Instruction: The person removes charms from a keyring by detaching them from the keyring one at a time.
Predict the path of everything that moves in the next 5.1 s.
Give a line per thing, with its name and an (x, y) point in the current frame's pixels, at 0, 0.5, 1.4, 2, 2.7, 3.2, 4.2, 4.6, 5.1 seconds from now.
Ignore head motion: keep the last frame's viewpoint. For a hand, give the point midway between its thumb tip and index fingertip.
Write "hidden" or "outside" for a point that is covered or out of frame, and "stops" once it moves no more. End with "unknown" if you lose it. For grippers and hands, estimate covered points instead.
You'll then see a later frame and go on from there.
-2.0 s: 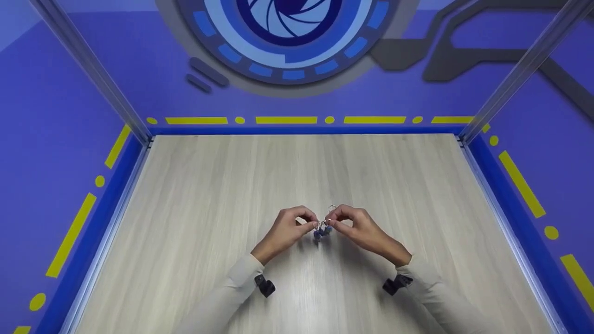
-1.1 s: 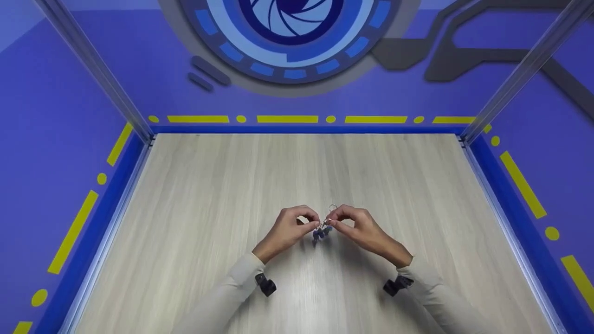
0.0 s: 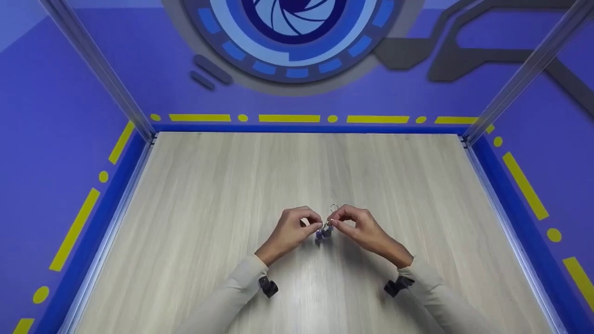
keyring with dark blue charms: (322, 230) (321, 228) (322, 230) (322, 229) (320, 227) (320, 228) (314, 230) stops
gray fish charm: hidden hidden hidden hidden hidden hidden (330, 237) (345, 238) (347, 229)
left hand: (326, 228) (324, 223) (324, 225) (323, 221) (322, 223) (323, 224) (318, 223) (314, 226) (314, 228)
right hand: (335, 226) (336, 225) (335, 226) (335, 226) (331, 226) (331, 228) (339, 232) (354, 233) (353, 220)

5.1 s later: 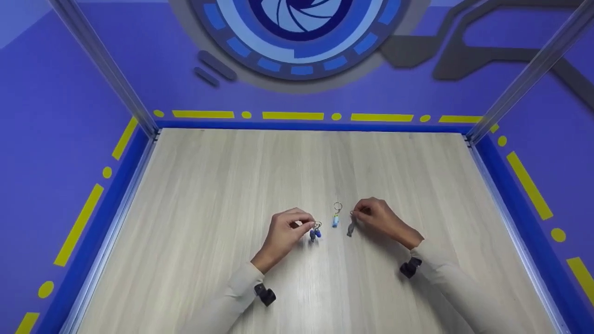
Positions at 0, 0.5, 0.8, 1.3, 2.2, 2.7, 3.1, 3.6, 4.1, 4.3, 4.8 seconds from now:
right hand: (357, 218) (354, 213) (354, 211) (354, 211) (353, 214) (343, 222) (333, 231) (332, 231) (334, 227) stops

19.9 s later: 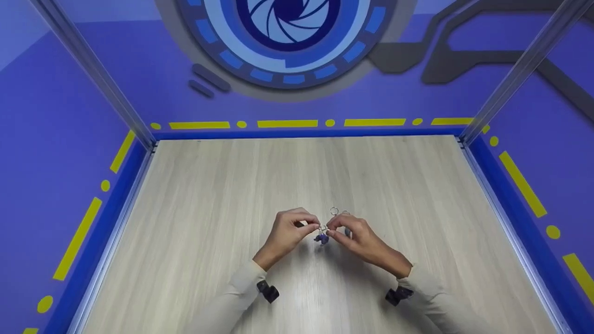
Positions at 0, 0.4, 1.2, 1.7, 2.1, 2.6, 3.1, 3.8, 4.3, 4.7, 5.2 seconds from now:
blue elephant charm: (325, 238) (325, 240) (357, 244) (363, 240) (362, 240) (361, 235) (361, 234) (361, 234) hidden hidden hidden
right hand: (332, 236) (333, 238) (364, 240) (369, 233) (365, 225) (363, 221) (363, 218) (353, 223) (338, 230) (328, 234) (327, 235)

